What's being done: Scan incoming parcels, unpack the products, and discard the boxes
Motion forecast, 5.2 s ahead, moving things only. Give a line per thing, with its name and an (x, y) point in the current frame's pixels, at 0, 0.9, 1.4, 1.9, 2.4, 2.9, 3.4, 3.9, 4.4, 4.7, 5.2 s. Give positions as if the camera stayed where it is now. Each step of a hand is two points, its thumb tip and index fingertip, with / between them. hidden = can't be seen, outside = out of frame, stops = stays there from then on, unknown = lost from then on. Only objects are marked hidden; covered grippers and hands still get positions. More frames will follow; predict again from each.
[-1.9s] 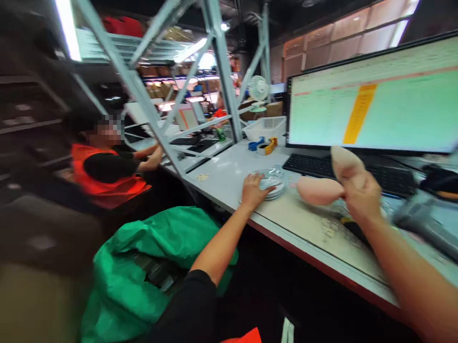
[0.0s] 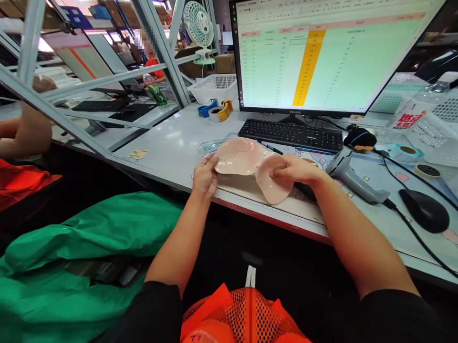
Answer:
clear round plastic case: (210, 149) (210, 149) (210, 149) (210, 149) (221, 153) (238, 165) (247, 169) (231, 169) (246, 207) (242, 203) (242, 208)
pink silicone adhesive bra: (255, 168) (242, 172) (257, 183) (259, 170) (271, 152) (271, 155) (250, 169) (232, 168) (247, 205) (244, 202) (244, 207)
left hand: (217, 153)/(213, 152) (226, 162)/(219, 152) (247, 185)/(241, 159) (246, 182)/(242, 153) (228, 164)/(213, 140) (239, 173)/(228, 155) (241, 168)/(232, 155) (218, 164)/(218, 153) (240, 179)/(245, 171) (236, 177)/(245, 174) (236, 178)/(247, 177)
right hand: (272, 177)/(272, 176) (267, 182)/(275, 182) (265, 184)/(264, 178) (268, 151)/(254, 149) (276, 145)/(281, 136) (276, 145)/(279, 141) (256, 170)/(253, 164) (266, 151)/(262, 150) (251, 178)/(243, 176) (252, 180)/(243, 179) (252, 181)/(248, 181)

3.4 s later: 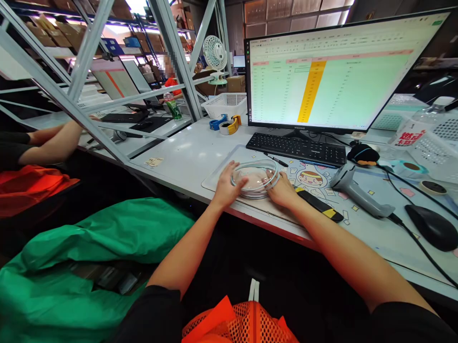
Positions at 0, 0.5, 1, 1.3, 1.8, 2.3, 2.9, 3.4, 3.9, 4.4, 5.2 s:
clear round plastic case: (255, 178) (241, 178) (254, 214) (250, 211) (250, 215) (248, 193) (260, 155) (264, 181) (266, 184) stops
pink silicone adhesive bra: (257, 179) (241, 177) (254, 214) (251, 211) (251, 215) (248, 193) (260, 155) (265, 178) stops
black computer mouse: (432, 227) (432, 227) (432, 227) (432, 227) (432, 227) (432, 227) (432, 227) (424, 222) stops
left hand: (250, 178)/(241, 166) (229, 173)/(229, 163) (249, 187)/(254, 180) (246, 185)/(253, 183) (246, 186)/(255, 186) (236, 167)/(242, 172) (234, 155)/(235, 155) (251, 165)/(246, 157) (261, 141)/(260, 136) (265, 148)/(265, 142) (265, 150)/(265, 143)
right hand: (263, 180)/(260, 174) (274, 162)/(269, 162) (260, 187)/(251, 185) (260, 189)/(252, 187) (260, 189)/(256, 190) (269, 177)/(267, 180) (256, 184)/(253, 188) (403, 192)/(403, 182) (406, 216)/(415, 208) stops

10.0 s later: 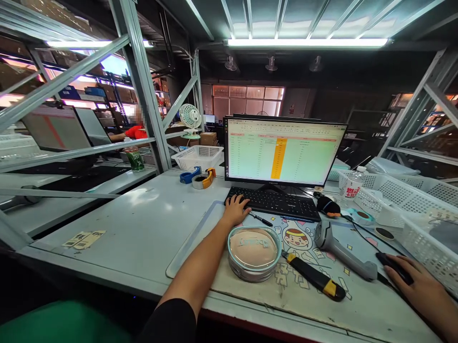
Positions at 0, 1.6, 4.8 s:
clear round plastic case: (254, 252) outside hidden
pink silicone adhesive bra: (254, 248) outside hidden
black computer mouse: (395, 269) (403, 273) (403, 273)
left hand: (249, 208)/(249, 201) outside unknown

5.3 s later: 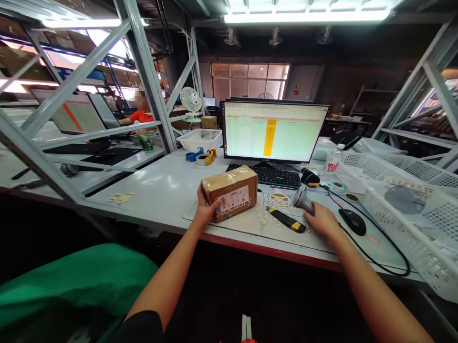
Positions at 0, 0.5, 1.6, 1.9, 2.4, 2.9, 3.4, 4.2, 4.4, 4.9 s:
taped brown cardboard box: (230, 193) (235, 191) (232, 191) (231, 191) (232, 192) (231, 191) (232, 191) (222, 189) (226, 191) (228, 196)
grey barcode scanner: (304, 201) (285, 220) (289, 205) stops
black and yellow utility knife: (288, 220) (288, 220) (288, 220) (288, 220) (288, 220) (288, 220) (288, 220) (285, 209) (274, 204) (255, 196)
left hand: (223, 198)/(205, 180) (225, 207)/(206, 181) (228, 205)/(206, 182) (228, 204)/(207, 183) (227, 205)/(205, 183) (227, 204)/(206, 182) (227, 204)/(206, 183) (218, 204)/(207, 176) (217, 208)/(223, 181) (219, 211)/(228, 185)
right hand: (304, 211)/(311, 204) (296, 232)/(287, 222) (281, 183)/(281, 184) (276, 184)/(280, 183) (274, 182)/(277, 182) (275, 190)/(275, 186) (270, 189)/(274, 188) (282, 205)/(278, 199) (272, 201)/(265, 192) (256, 200)/(251, 185)

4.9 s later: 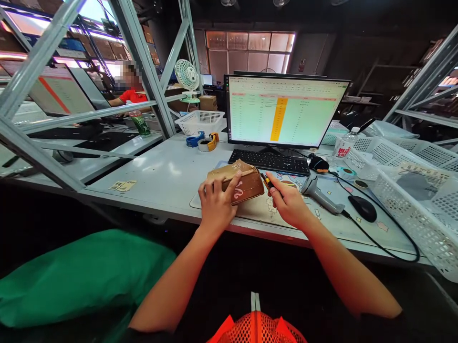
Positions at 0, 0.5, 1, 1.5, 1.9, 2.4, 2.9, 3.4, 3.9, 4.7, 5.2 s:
taped brown cardboard box: (238, 184) (239, 184) (216, 179) (239, 184) (240, 184) (243, 184) (245, 194) (249, 191) (245, 194) (257, 196) (255, 193)
black and yellow utility knife: (270, 185) (263, 184) (271, 210) (300, 187) (288, 184) (299, 176) (215, 175) (279, 174) hidden hidden hidden
left hand: (229, 199)/(239, 172) (228, 201)/(237, 176) (217, 197)/(194, 169) (229, 204)/(211, 176) (231, 205)/(213, 175) (230, 205)/(214, 178) (230, 210)/(219, 180) (230, 210)/(219, 180) (230, 213)/(207, 172) (243, 197)/(240, 184) (245, 191)/(241, 177)
right hand: (271, 189)/(263, 172) (267, 193)/(261, 175) (267, 214)/(259, 193) (280, 162)/(288, 176) (267, 164)/(276, 177) (280, 170)/(294, 180) (221, 174)/(222, 176) (275, 175)/(281, 178) (290, 198)/(290, 196) (256, 174)/(257, 175) (248, 165)/(257, 174)

